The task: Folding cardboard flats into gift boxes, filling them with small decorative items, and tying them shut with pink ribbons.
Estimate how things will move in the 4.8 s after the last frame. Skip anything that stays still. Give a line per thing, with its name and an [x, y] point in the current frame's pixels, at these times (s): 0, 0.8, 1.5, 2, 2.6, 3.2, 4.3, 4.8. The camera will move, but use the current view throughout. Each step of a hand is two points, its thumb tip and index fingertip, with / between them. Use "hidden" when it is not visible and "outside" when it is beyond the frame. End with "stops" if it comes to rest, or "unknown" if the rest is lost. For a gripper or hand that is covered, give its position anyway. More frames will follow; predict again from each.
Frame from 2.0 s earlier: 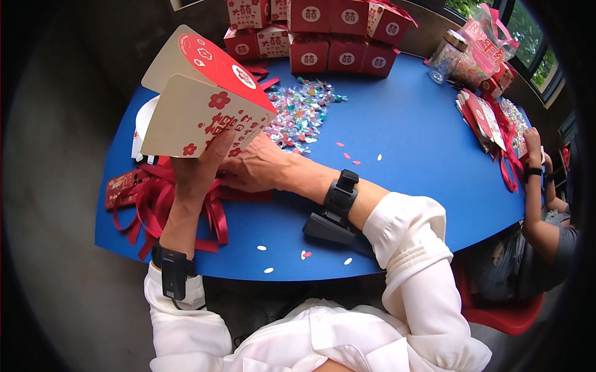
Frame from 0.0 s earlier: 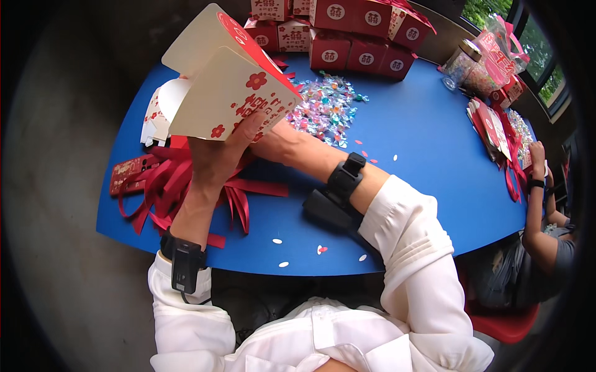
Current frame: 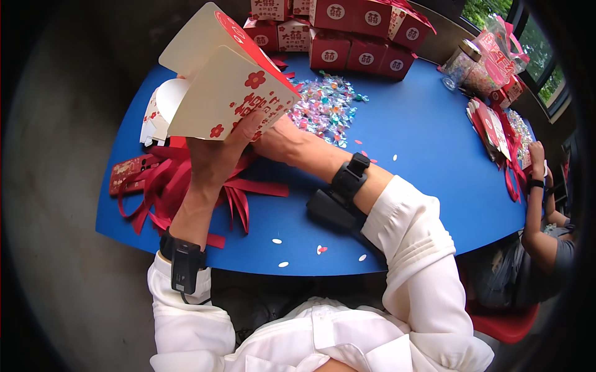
red and white gift box: [231, 81] [242, 80] [233, 80] [225, 78] [214, 73] [225, 75] [240, 80] [236, 77]
bunch of pink ribbons: [177, 186] [183, 177] [180, 176] [183, 168] [182, 171] stops
left hand: [260, 114]/[240, 91] [271, 116]/[255, 93] [262, 114]/[243, 93] [255, 108]/[237, 87] [245, 99]/[225, 81] [255, 103]/[237, 80] [267, 113]/[251, 88] [266, 115]/[251, 89]
right hand: [236, 131]/[225, 123] [280, 119]/[284, 96] [240, 111]/[233, 92] [273, 99]/[273, 93] [306, 91]/[310, 90] [257, 102]/[247, 89] [306, 136]/[292, 114] [255, 122]/[238, 116]

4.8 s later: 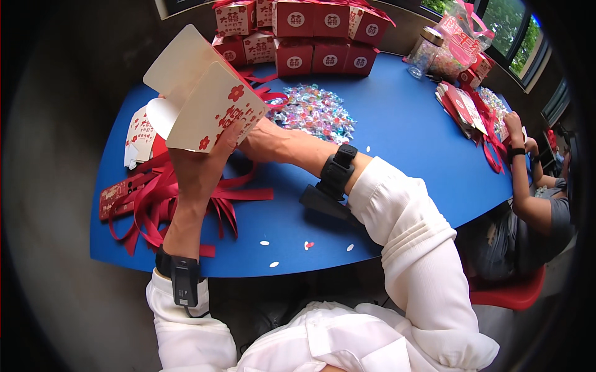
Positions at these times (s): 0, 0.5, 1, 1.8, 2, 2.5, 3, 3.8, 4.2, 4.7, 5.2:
red and white gift box: [207, 93] [263, 122] [280, 141] [286, 146] [289, 158] [285, 156] [301, 156] [292, 152] [281, 157] [285, 158] [272, 156]
bunch of pink ribbons: [166, 186] [195, 148] stops
left hand: [237, 124]/[221, 102] [275, 166]/[248, 106] [287, 189]/[281, 146] [283, 206]/[266, 110] [285, 206]/[256, 103] [282, 211]/[281, 155] [281, 224]/[266, 110] [239, 137]/[227, 88] [235, 126]/[237, 108] [256, 146]/[265, 134] [245, 144]/[252, 135]
right hand: [229, 134]/[213, 130] [322, 148]/[308, 109] [342, 119]/[350, 100] [339, 140]/[338, 123] [340, 139]/[340, 123] [340, 142]/[336, 122] [337, 138]/[340, 125] [343, 138]/[340, 126] [340, 124]/[345, 109] [319, 155]/[306, 140] [351, 136]/[354, 123]

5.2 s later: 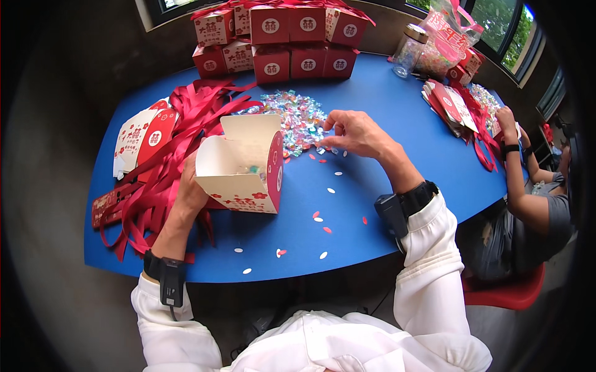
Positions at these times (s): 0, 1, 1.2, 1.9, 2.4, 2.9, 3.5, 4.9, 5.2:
red and white gift box: [242, 166] [249, 169] [248, 169] [249, 176] [249, 177] [247, 175] [256, 182] stops
small wrapped candy: [319, 144] [317, 122] [300, 114] hidden hidden hidden hidden hidden hidden
left hand: [214, 155]/[223, 146] [227, 163]/[227, 160] [228, 164]/[232, 159] [197, 172]/[221, 111] [234, 235]/[228, 117] [222, 226]/[224, 123] [243, 194]/[235, 155] [265, 199]/[248, 133] [269, 202]/[252, 140]
right hand: [324, 141]/[328, 128] [320, 123]/[325, 121] [300, 111]/[301, 112] [267, 197]/[260, 132] [266, 192]/[266, 106] [269, 194]/[267, 110] [278, 179]/[272, 148] [258, 198]/[260, 136] [260, 200]/[259, 133]

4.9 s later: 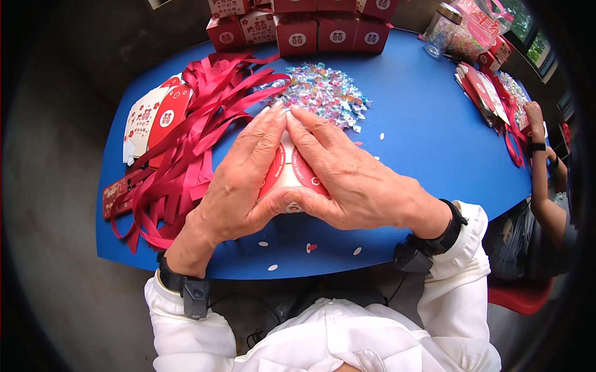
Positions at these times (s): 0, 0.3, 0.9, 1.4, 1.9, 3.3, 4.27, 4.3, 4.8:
red and white gift box: [292, 172] [292, 173] [295, 173] [296, 173] [294, 175] [295, 169] [305, 172] stops
single pink ribbon: hidden hidden hidden hidden hidden hidden [249, 92] [263, 92] [360, 65]
left hand: [301, 194]/[278, 111] [304, 196]/[282, 120] [271, 170]/[285, 124] [268, 172]/[287, 127] [267, 174]/[286, 128] [294, 222]/[284, 123] [194, 92]/[191, 86] [211, 91]/[210, 83] [304, 86]/[306, 68]
right hand: [291, 191]/[293, 115] [294, 194]/[292, 112] [306, 185]/[295, 114] [306, 181]/[295, 112] [301, 176]/[299, 116] [306, 199]/[289, 114] [365, 118]/[324, 58] [366, 120]/[323, 58] [397, 59]/[381, 37]

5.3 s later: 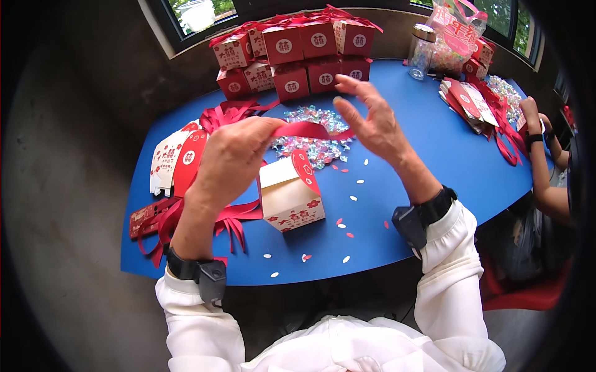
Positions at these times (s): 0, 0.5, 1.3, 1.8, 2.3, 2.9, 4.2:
single pink ribbon: [307, 131] [321, 150] [329, 130] [341, 180] [358, 191] [348, 195] [352, 199]
left hand: [271, 134]/[276, 121] [292, 150]/[297, 140] [288, 138]/[289, 136] [297, 164]/[286, 164] [294, 166]/[293, 166] [297, 163]/[297, 163] [299, 170]/[296, 170]
right hand: [333, 106]/[340, 76] [305, 155]/[294, 129] [323, 122]/[316, 127] [311, 154]/[308, 162] [304, 155]/[303, 159] [305, 164]/[310, 168] [299, 165]/[305, 165]

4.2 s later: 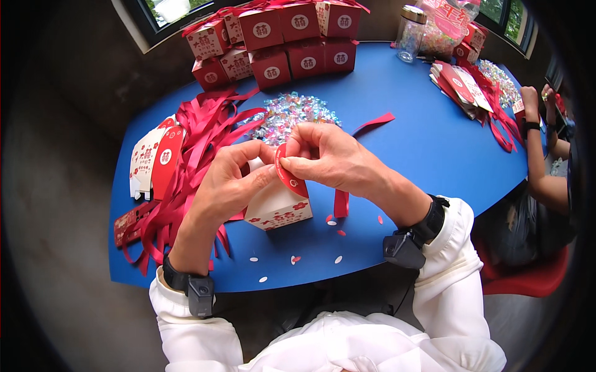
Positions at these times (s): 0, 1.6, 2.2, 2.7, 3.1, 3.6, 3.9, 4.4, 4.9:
red and white gift box: [278, 189] [274, 190] [272, 189] [264, 194] [264, 194] [261, 194] stops
single pink ribbon: [342, 197] [339, 198] [335, 201] [305, 199] [309, 201] [316, 180] [328, 155] [322, 155] [327, 149]
left hand: [279, 167]/[276, 167] [275, 165]/[277, 160] [259, 156]/[256, 156] [230, 129]/[237, 131] [233, 183]/[226, 146] [233, 197]/[230, 148] [234, 198]/[231, 145] [235, 204]/[234, 149] [225, 190]/[232, 157]
right hand: [279, 160]/[286, 160] [282, 159]/[275, 152] [279, 160]/[274, 149] [256, 133]/[261, 132] [238, 155]/[239, 158] [238, 172]/[241, 169] [233, 168]/[235, 163] [226, 169]/[218, 160] [236, 171]/[229, 162]

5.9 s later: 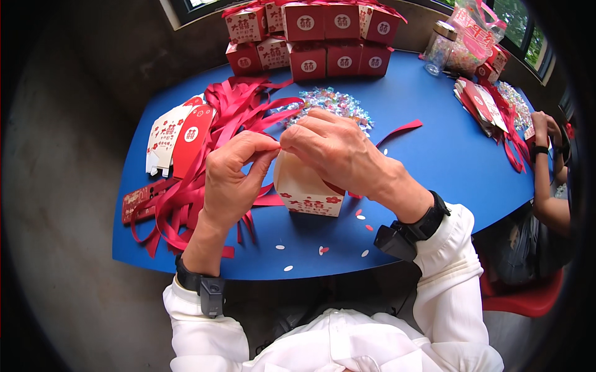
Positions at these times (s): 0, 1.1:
single pink ribbon: [380, 144] [323, 158]
left hand: [271, 151]/[273, 142] [250, 134]/[253, 134]
right hand: [291, 149]/[288, 142] [323, 129]/[326, 112]

